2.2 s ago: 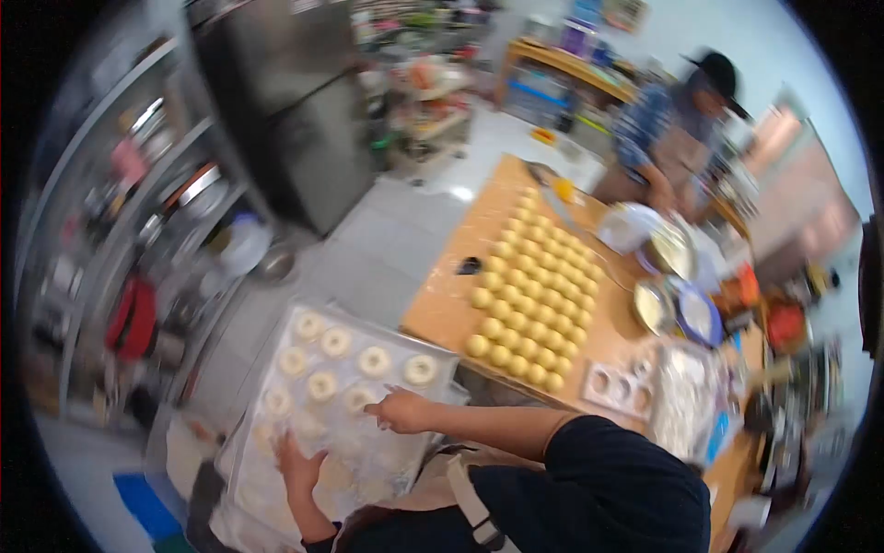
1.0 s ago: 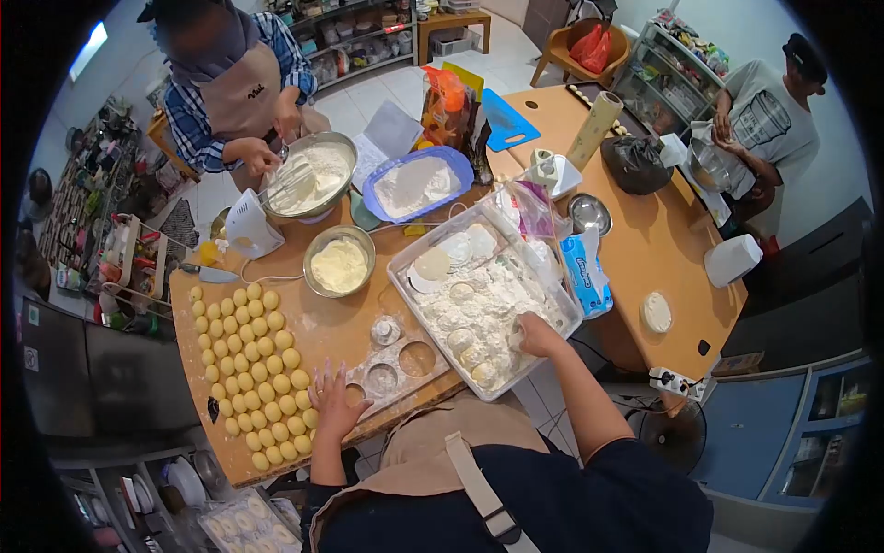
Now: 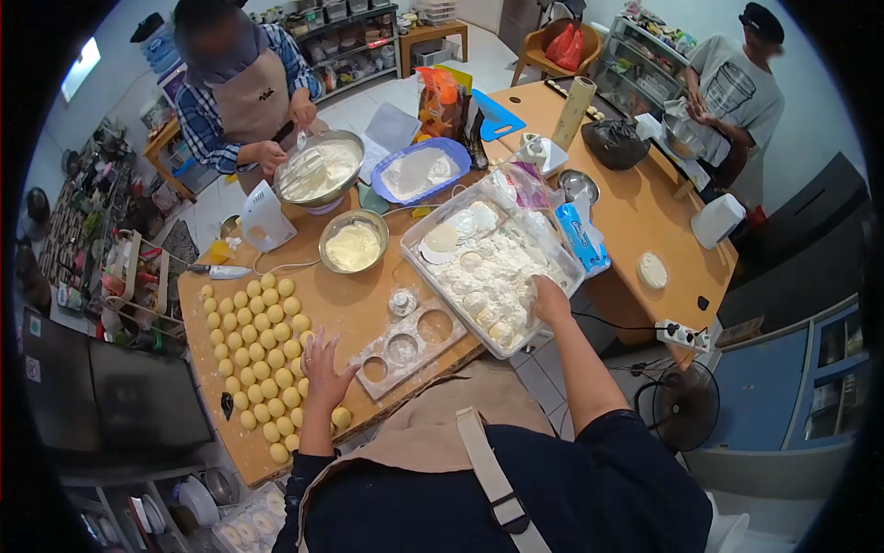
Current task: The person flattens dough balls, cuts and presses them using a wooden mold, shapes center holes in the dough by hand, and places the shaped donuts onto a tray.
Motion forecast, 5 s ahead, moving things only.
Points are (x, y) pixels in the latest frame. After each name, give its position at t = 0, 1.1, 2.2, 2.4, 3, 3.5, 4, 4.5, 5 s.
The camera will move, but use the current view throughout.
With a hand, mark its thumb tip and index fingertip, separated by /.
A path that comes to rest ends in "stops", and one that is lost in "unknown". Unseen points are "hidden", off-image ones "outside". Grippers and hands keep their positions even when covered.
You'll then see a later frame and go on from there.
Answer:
small round dough press cutter: (402, 301) (402, 301) (402, 301) (402, 301) (397, 307) (397, 338) (396, 351) stops
floured donut dough piece: (528, 293) (530, 284) (524, 289) (519, 276) (403, 353) stops
left hand: (357, 369)/(336, 338) (394, 395)/(371, 352) (388, 389)/(372, 345) (387, 388)/(371, 343) (388, 388)/(370, 341) (386, 390)/(370, 345) stops
right hand: (534, 301)/(532, 282) (528, 261)/(522, 256) (530, 294)/(524, 279) (521, 282)/(516, 265) (401, 318)/(388, 307) (402, 331)/(390, 327) (399, 352)/(394, 353) (399, 353)/(393, 354) (402, 346)/(390, 344)

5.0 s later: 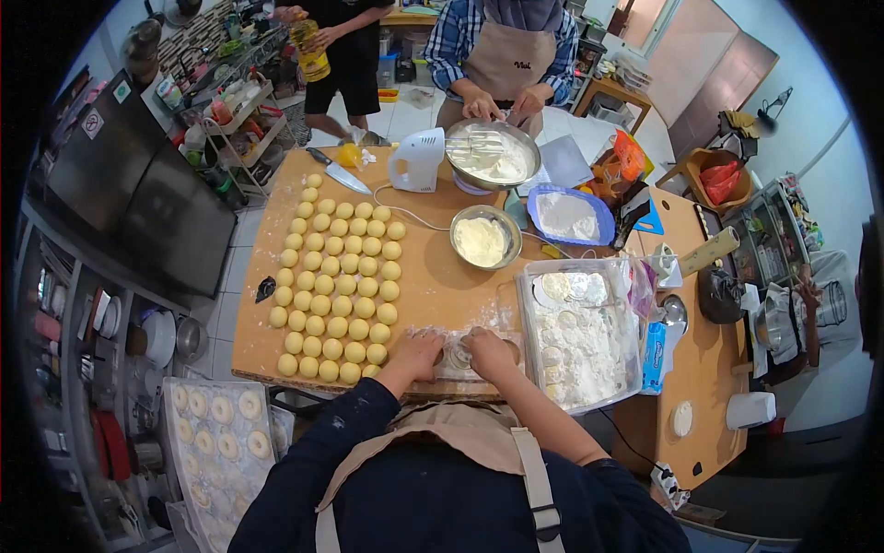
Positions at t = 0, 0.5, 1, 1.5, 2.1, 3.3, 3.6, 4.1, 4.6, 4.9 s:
small round dough press cutter: (463, 347) (467, 350) (469, 349) (468, 349) (460, 350) (459, 351) (461, 352) (463, 349) (461, 350) (479, 335)
right hand: (476, 355)/(467, 345) (481, 357)/(471, 344) (483, 356)/(475, 345) (485, 352)/(476, 342) (468, 357)/(464, 356) (467, 358)/(464, 357) (470, 358)/(463, 354) (472, 357)/(467, 354) (468, 358)/(464, 356) (488, 337)/(481, 331)

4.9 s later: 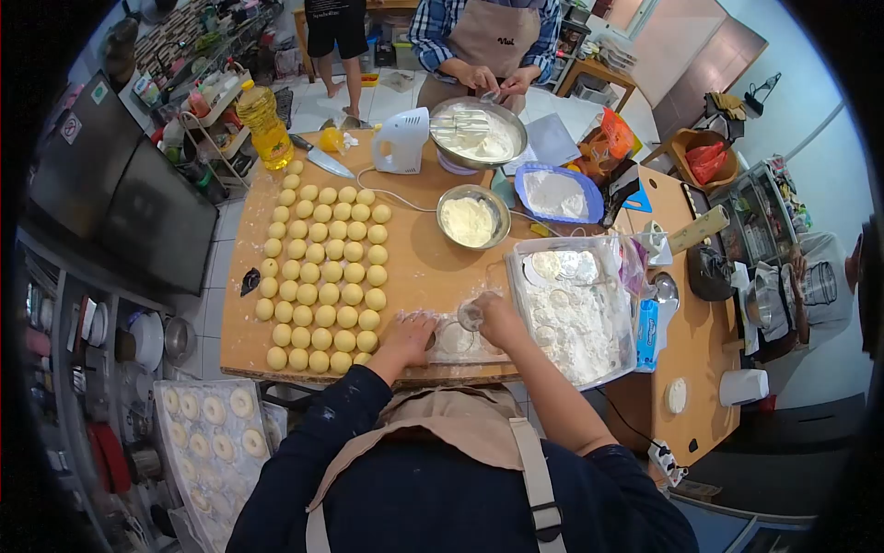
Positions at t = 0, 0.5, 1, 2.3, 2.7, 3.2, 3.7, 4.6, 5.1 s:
small round dough press cutter: (471, 317) (454, 334) (458, 329) (454, 335) (452, 334) (453, 335) (454, 334) (469, 304) (485, 291)
right hand: (481, 319)/(473, 313) (465, 340)/(457, 336) (472, 332)/(464, 327) (463, 339)/(459, 338) (463, 337)/(457, 334) (462, 339)/(457, 338) (464, 337)/(459, 335) (474, 309)/(464, 307) (469, 344)/(462, 334)

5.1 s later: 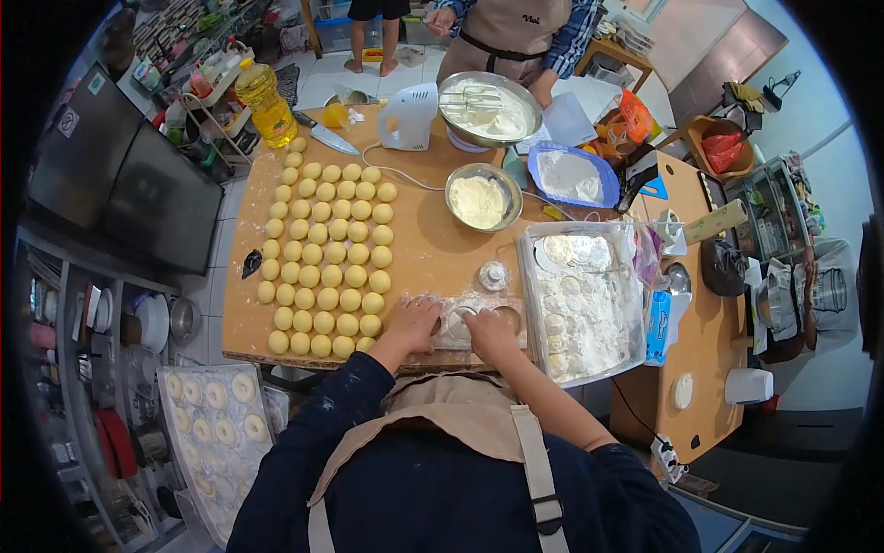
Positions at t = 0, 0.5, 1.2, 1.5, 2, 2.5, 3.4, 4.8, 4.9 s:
wooden three-hole mold: (464, 324) (464, 324) (422, 281) (391, 291) (439, 326) (452, 314) stops
floured donut dough piece: (461, 322) (461, 322) (461, 322) (458, 327) (544, 310) (492, 297) (483, 296) (284, 427) (249, 452)
left hand: (430, 351)/(440, 303) (431, 352)/(439, 305) (399, 344)/(377, 283) (373, 354)/(344, 297) (407, 369)/(409, 314) (490, 308)/(485, 273) (461, 277)/(476, 258) (249, 451)/(260, 421) (219, 469)/(225, 446)
right hand: (475, 331)/(469, 320) (472, 331)/(467, 321) (499, 311)/(490, 302) (471, 323)/(468, 313) (546, 317)/(552, 301) (490, 306)/(501, 282) (488, 291)/(519, 246) (284, 425)/(257, 403) (254, 456)/(232, 441)

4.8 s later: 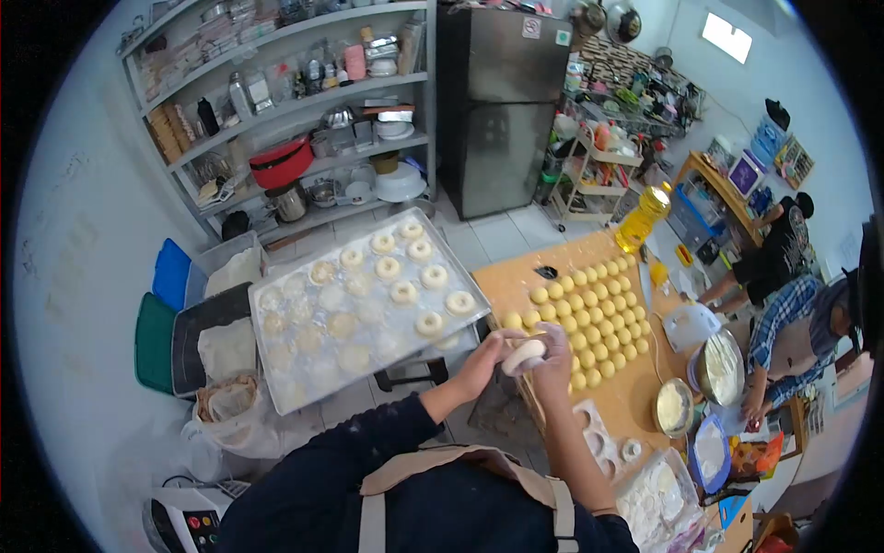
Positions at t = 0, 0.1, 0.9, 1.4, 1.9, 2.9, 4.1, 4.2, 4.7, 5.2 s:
floured donut dough piece: (524, 357) (465, 329) (357, 282) (359, 275) (361, 281) stops
left hand: (494, 333)/(519, 335) (434, 302)/(460, 306) (331, 259)/(351, 269) (329, 261)/(352, 263) (334, 256)/(358, 263) (337, 269)/(354, 277) (356, 295)/(352, 277) (357, 296)/(352, 278) (346, 283)/(344, 270) (402, 330)/(408, 282)
right hand: (526, 356)/(535, 330) (468, 336)/(470, 312) (361, 255)/(361, 259) (367, 256)/(365, 251) (367, 267)/(369, 256) (371, 275)/(372, 266) (367, 282)/(362, 277) (367, 284)/(362, 281) (375, 270)/(370, 257) (432, 337)/(443, 304)

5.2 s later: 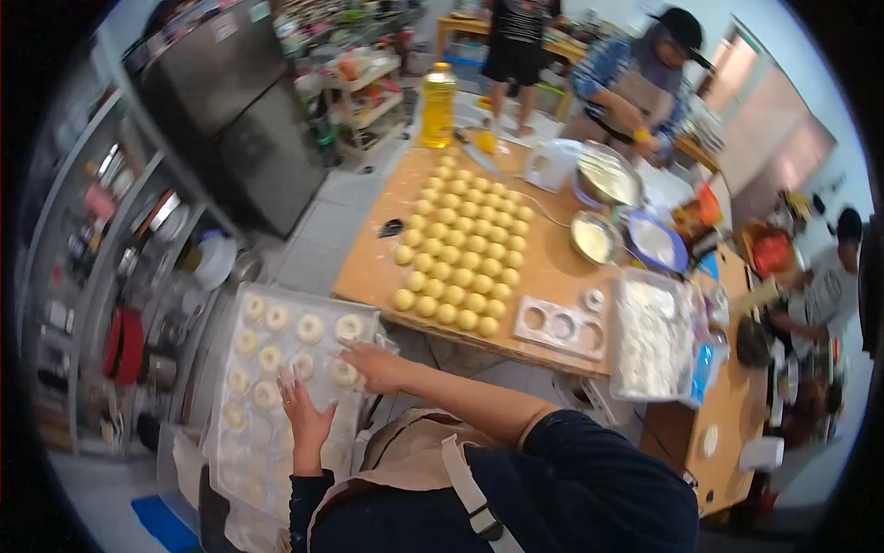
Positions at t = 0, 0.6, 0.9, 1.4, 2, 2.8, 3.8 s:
left hand: (333, 406)/(295, 367) (558, 350)/(566, 301) (560, 349)/(574, 304) (559, 324)/(574, 283) (557, 318)/(569, 281) (560, 312)/(573, 277) (551, 308)/(561, 272)
right hand: (359, 388)/(339, 354) (663, 366)/(665, 360) (653, 377)/(655, 372) stops

